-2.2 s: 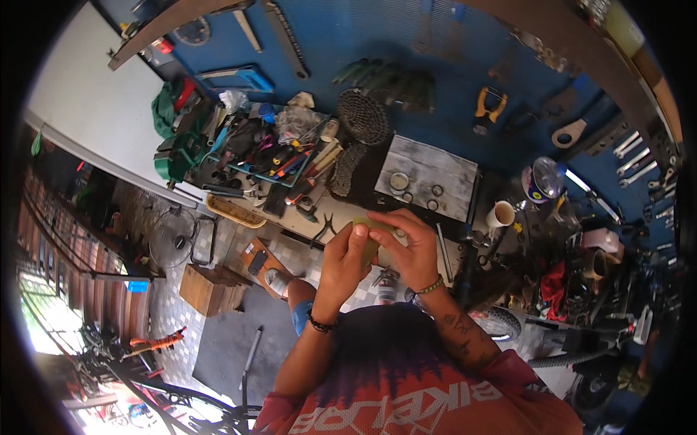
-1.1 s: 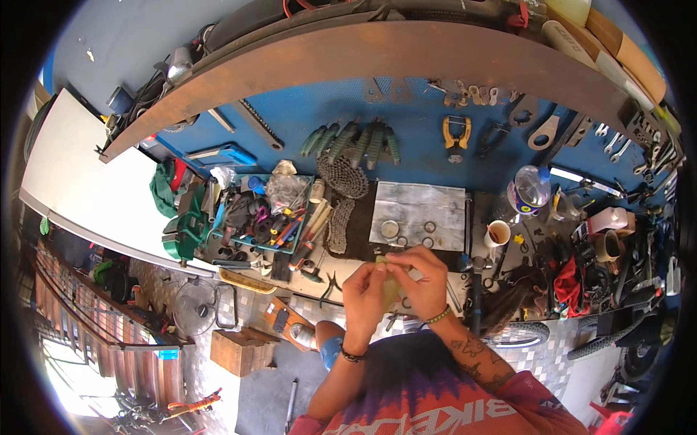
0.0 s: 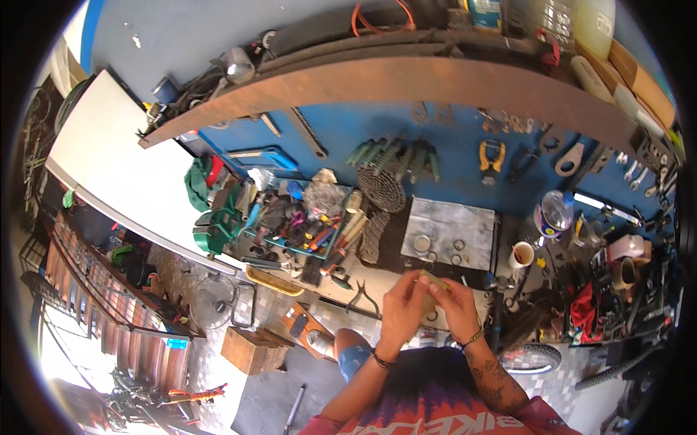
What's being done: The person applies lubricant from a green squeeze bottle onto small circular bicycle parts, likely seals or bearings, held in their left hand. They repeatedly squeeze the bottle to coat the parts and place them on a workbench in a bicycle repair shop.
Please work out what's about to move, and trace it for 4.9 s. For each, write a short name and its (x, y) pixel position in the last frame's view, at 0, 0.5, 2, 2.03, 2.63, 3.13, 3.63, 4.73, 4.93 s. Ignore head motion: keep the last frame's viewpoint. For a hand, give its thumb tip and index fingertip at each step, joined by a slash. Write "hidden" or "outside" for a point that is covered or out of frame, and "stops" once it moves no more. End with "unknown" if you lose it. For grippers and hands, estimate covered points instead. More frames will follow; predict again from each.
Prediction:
yellow-green squeeze pouch of grease: (429, 296) (428, 303) (441, 302) (440, 303) (434, 305) (426, 310) (440, 297) (445, 305) (446, 304)
left hand: (426, 280)/(428, 274) (423, 282)/(431, 282) (436, 293)/(442, 286) (436, 294)/(442, 290) (432, 287)/(434, 293) (423, 286)/(425, 297) (443, 295)/(440, 288) (436, 311)/(438, 299) (434, 312)/(438, 302)
right hand: (433, 287)/(427, 282) (426, 297)/(426, 286) (444, 296)/(447, 283) (444, 296)/(447, 283) (445, 290)/(446, 278) (435, 298)/(432, 287) (452, 287)/(429, 285) (443, 288)/(431, 310) (436, 292)/(437, 316)

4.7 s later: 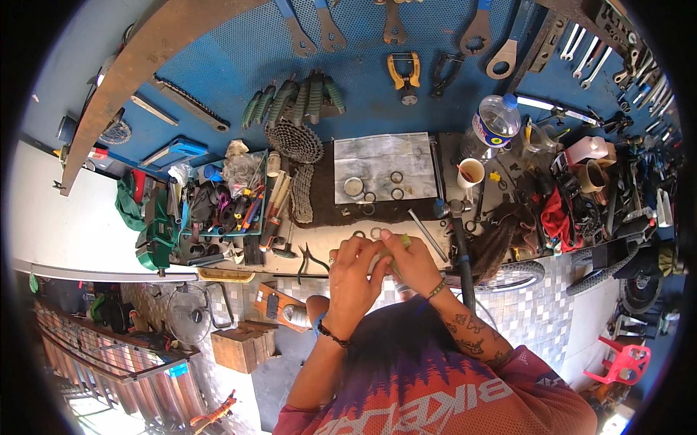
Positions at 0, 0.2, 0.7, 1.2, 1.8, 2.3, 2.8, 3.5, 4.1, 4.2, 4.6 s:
yellow-green squeeze pouch of grease: (394, 250) (394, 249) (398, 247) (394, 243) (399, 241) (405, 256) (400, 265) (406, 257) (407, 249) (407, 251) (399, 257)
left hand: (385, 259)/(382, 246) (384, 261)/(383, 249) (384, 252)/(386, 237) (380, 240)/(381, 228) (384, 248)/(386, 243) (392, 258)/(390, 247) (391, 258)/(384, 256) (390, 267)/(394, 262) (401, 263)/(398, 252) (400, 260)/(396, 248) (391, 259)/(388, 250)
right hand: (384, 231)/(380, 258) (377, 239)/(390, 263) (388, 240)/(392, 248) (393, 239)/(389, 240) (384, 236)/(391, 244) (396, 246)/(400, 260) (391, 236)/(390, 263) (390, 245)/(393, 269) (395, 242)/(403, 263) (395, 246)/(403, 259) (400, 256)/(404, 258)

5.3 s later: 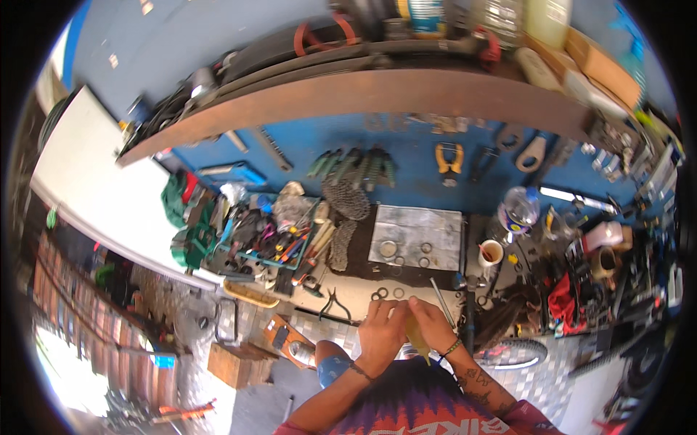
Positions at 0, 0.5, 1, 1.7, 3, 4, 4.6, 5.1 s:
yellow-green squeeze pouch of grease: (414, 330) (356, 355) (323, 371) outside hidden hidden (478, 392) (433, 377)
wooden box stool: (237, 365) (237, 365) (237, 365) (235, 367) (327, 424) (375, 389) (363, 380) (363, 380)
left hand: (400, 314)/(404, 304) (338, 351)/(330, 342) (273, 376)/(281, 377) (235, 383)/(245, 375) outside (376, 428)/(387, 423) (343, 409)/(350, 410) (278, 375)/(281, 374)
right hand: (410, 302)/(405, 312) (339, 330)/(346, 343) (311, 357)/(321, 364) (439, 422)/(446, 428) (506, 398)/(508, 392) (487, 372)/(499, 371) (461, 388)/(472, 387) (430, 364)/(430, 369)

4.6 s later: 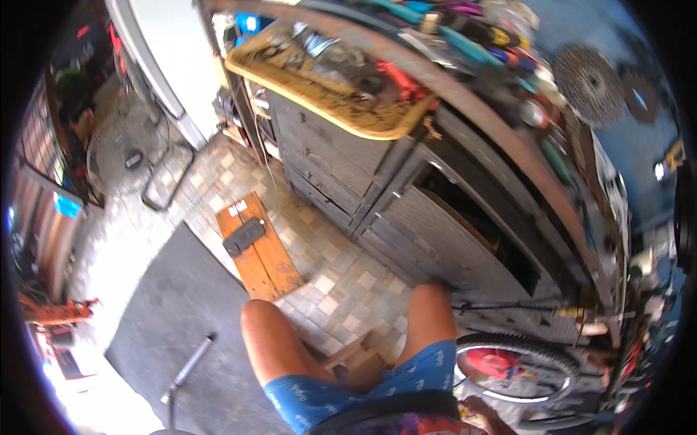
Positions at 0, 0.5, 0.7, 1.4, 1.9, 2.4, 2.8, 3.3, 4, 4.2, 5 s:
yellow-green squeeze pouch of grease: (468, 414) (479, 393) (485, 396) (512, 379) (519, 386) (533, 385) (522, 370) (508, 370) (504, 374) (515, 372) (483, 365)
left hand: (280, 382)/(289, 387) (231, 336)/(233, 328) (392, 367)/(392, 354) (509, 373)/(508, 370) (524, 375)/(519, 380) (532, 373)/(524, 379) (530, 350)/(522, 358) (516, 345)/(510, 353) (520, 352)/(507, 358) (525, 357)/(517, 359) (493, 345)/(481, 357)
right hand: (451, 403)/(459, 405) (485, 374)/(477, 380) (494, 374)/(482, 381) (520, 374)/(529, 358) (534, 385)/(539, 363) (543, 386)/(563, 368) (528, 367)/(549, 350) (523, 360)/(531, 353) (516, 365)/(522, 354) (524, 371)/(531, 357) (499, 360)/(504, 350)

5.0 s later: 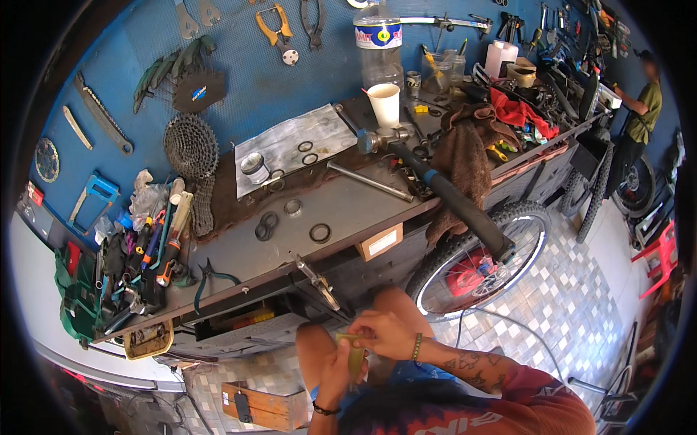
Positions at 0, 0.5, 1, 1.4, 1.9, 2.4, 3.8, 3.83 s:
yellow-green squeeze pouch of grease: (354, 356) (355, 355) (371, 340) (385, 327) (408, 328) (400, 320) (371, 342) (370, 342)
left hand: (343, 339)/(363, 344) (341, 334)/(360, 345) (361, 332)/(350, 311) (377, 325)/(345, 304) (399, 325)/(386, 304) (395, 314)/(405, 316) (366, 334)/(379, 340) (365, 334)/(378, 340)
right hand: (357, 343)/(354, 333) (362, 344)/(354, 338) (370, 326)/(354, 334) (386, 318)/(365, 321) (407, 318)/(392, 326) (410, 314)/(404, 297) (379, 338)/(374, 327) (378, 338)/(375, 324)

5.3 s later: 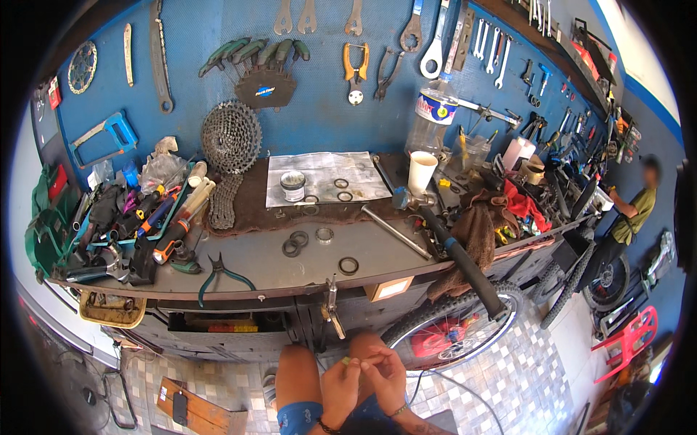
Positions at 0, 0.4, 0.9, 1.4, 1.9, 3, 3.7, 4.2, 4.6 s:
yellow-green squeeze pouch of grease: (353, 366) (361, 362) (370, 361) (384, 369) (370, 383) (368, 384) (357, 395) (364, 397) (372, 378)
left hand: (354, 363)/(359, 369) (372, 360)/(351, 336) (377, 361)/(337, 336) (385, 368)/(376, 349) (360, 382)/(363, 371) (362, 381)/(368, 371) (360, 378)/(360, 372) (372, 384)/(364, 382) (363, 384)/(360, 378)
right hand: (362, 368)/(371, 348) (377, 358)/(351, 358) (382, 358)/(360, 360) (389, 362)/(375, 367) (361, 379)/(355, 376) (365, 383)/(363, 379) (362, 373)/(361, 366) (352, 376)/(354, 399) (358, 377)/(355, 391)

